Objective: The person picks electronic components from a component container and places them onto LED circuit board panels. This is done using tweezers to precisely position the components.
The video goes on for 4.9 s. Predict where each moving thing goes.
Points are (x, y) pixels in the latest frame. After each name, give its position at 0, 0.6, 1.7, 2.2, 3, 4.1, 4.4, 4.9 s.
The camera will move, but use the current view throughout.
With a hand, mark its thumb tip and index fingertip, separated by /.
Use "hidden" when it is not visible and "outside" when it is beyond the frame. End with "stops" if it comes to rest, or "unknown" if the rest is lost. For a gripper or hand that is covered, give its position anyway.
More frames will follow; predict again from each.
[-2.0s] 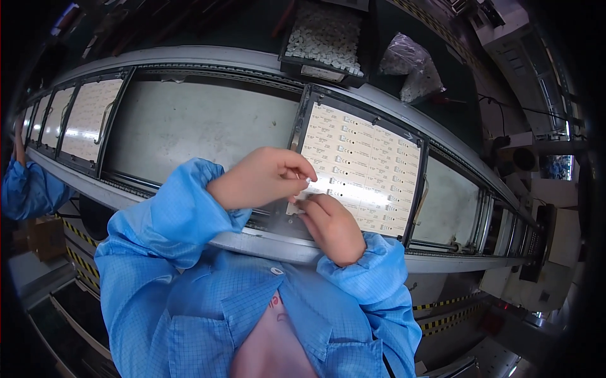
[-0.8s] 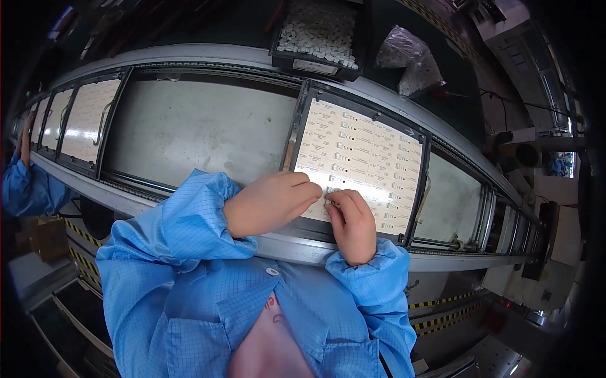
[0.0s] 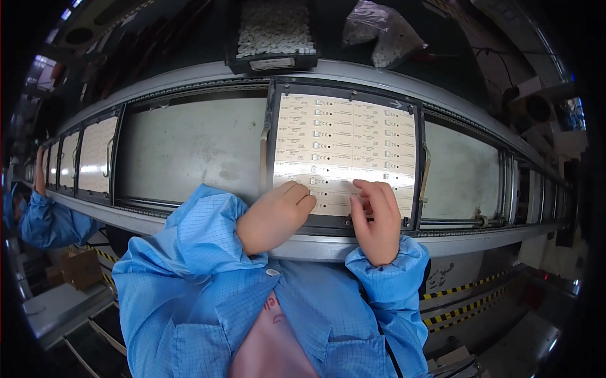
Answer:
long red hold-down bar: hidden hidden (170, 57) (459, 121) (408, 155) (412, 160) (421, 158) (425, 163)
left hand: (302, 215)/(310, 203) (304, 218)/(312, 205) (163, 77)/(169, 77) (403, 172)/(402, 159) (393, 177)/(407, 135) (407, 188)/(411, 137) (411, 190)/(427, 149) (192, 48)/(187, 47)
right hand: (355, 200)/(356, 184) (356, 200)/(356, 186) (392, 201)/(401, 179) (427, 144)/(456, 119) (400, 177)/(412, 157) (416, 172)/(421, 172) (426, 169)/(429, 166) (439, 198)/(445, 188)

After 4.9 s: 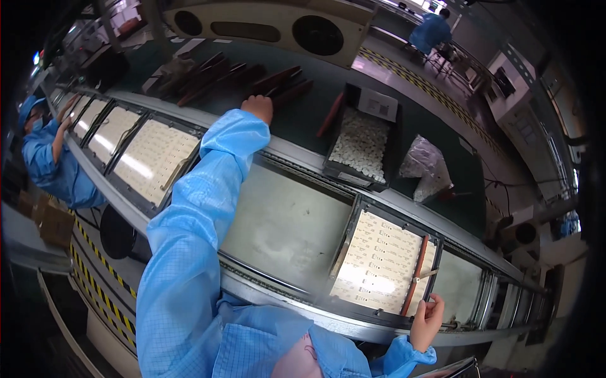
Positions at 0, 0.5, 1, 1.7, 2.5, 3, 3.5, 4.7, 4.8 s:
LED board panel in black carrier: (383, 264) (383, 264) (383, 264) (383, 264) (383, 264) (383, 264) (383, 264) (454, 286) (468, 291)
LED board panel in black carrier: (154, 161) (154, 161) (154, 161) (154, 161) (154, 161) (154, 161) (154, 161) (208, 188) (233, 198)
long red hold-down bar: hidden hidden (409, 242) (380, 264) (378, 261) (378, 260) (381, 262) (483, 297) (483, 297)
left hand: (268, 110)/(263, 105) (266, 113)/(262, 112) (352, 272)/(354, 256) (358, 240)/(350, 229) (356, 283)/(356, 275) (385, 269)/(382, 261) (393, 258)/(388, 250) (241, 247)/(228, 237) (272, 268)/(259, 254)
right hand: (423, 302)/(430, 296) (419, 299)/(424, 292) (386, 261)/(414, 235) (373, 274)/(389, 254) (369, 271)/(382, 259) (369, 267)/(378, 269) (367, 271)/(379, 270) (417, 304)/(445, 286) (437, 309)/(462, 294)

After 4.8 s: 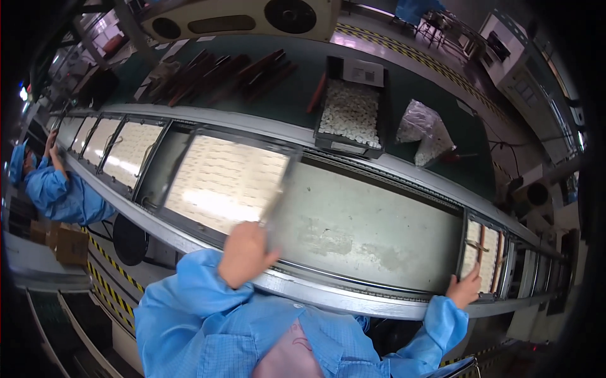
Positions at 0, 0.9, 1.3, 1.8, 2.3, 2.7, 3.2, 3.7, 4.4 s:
LED board panel in black carrier: (484, 257) (503, 265) stops
LED board panel in black carrier: (228, 184) (302, 211) (333, 219) stops
handful of small white components: hidden hidden hidden (352, 108) (321, 220) (340, 227) stops
left hand: (277, 250)/(263, 238) (255, 195)/(240, 205) (271, 189)/(258, 197) (253, 172)/(247, 181) (272, 188)/(272, 187) (305, 206)/(314, 199) (297, 210)/(302, 203) (286, 185)/(291, 186) (289, 200)/(293, 205)
right hand: (455, 279)/(478, 261) (332, 119)/(342, 105) (343, 119)/(346, 113) (352, 119)/(351, 113) (323, 223)/(319, 206) (362, 218)/(356, 206) (348, 215)/(346, 207) (365, 210)/(364, 203) (372, 217)/(369, 208)

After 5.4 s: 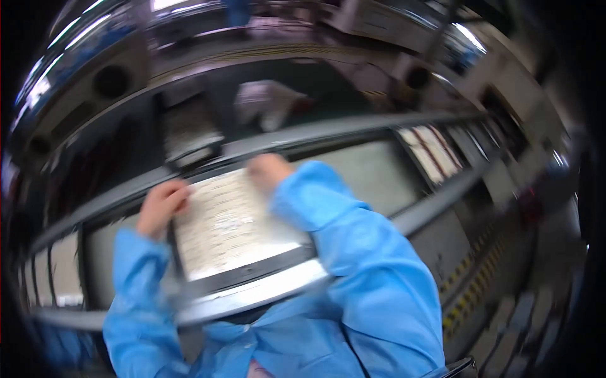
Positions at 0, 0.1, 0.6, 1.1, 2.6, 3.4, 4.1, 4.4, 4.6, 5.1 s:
left hand: (185, 190)/(188, 195) (202, 176)/(205, 180) (209, 184)/(213, 181) (200, 188)/(202, 181) (184, 197)/(187, 192) (186, 193)/(186, 188) (187, 193)/(187, 188) (225, 217)/(220, 208) (227, 220)/(226, 212) (233, 214)/(236, 205)
right hand: (251, 175)/(248, 174) (257, 173)/(254, 170) (263, 167)/(260, 165) (265, 168)/(263, 166) (240, 224)/(230, 221) (252, 183)/(250, 179) stops

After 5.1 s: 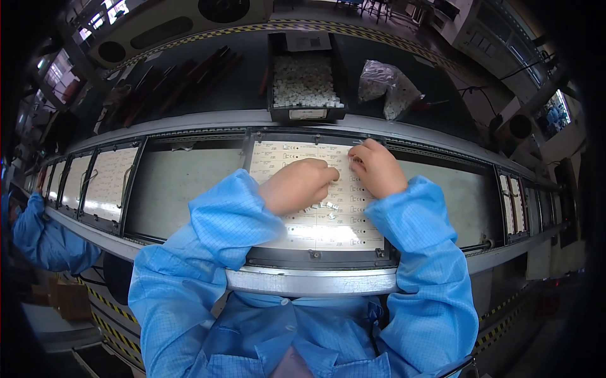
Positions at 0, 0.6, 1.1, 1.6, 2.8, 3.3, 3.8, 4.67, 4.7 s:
left hand: (323, 189)/(329, 180) (283, 158)/(286, 153) (284, 157)/(285, 153) (285, 158)/(287, 156) (295, 175)/(301, 168) (294, 165)/(296, 161) (295, 166)/(296, 162) (318, 196)/(326, 190) (318, 196)/(325, 190)
right hand: (354, 165)/(352, 157) (344, 199)/(344, 193) (357, 174)/(355, 171) (364, 168)/(361, 162) (341, 189)/(334, 183) (368, 179)/(362, 173) (375, 183)/(372, 173) (370, 180)/(369, 174) (370, 180)/(369, 174)

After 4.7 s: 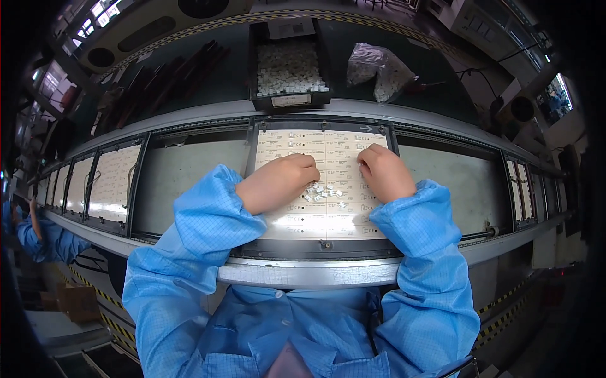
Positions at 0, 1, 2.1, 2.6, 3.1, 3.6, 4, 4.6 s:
left hand: (307, 184)/(315, 178) (292, 165)/(294, 161) (316, 205)/(314, 191) (297, 178)/(293, 173) (295, 174)/(301, 169) (303, 176)/(308, 170) (327, 206)/(337, 196) (325, 208)/(334, 199)
right hand: (363, 166)/(361, 160) (371, 172)/(367, 162) (374, 177)/(372, 171) (354, 204)/(353, 194) (372, 188)/(371, 182) (385, 191)/(383, 182) (383, 191)/(382, 183) (378, 192)/(375, 182)

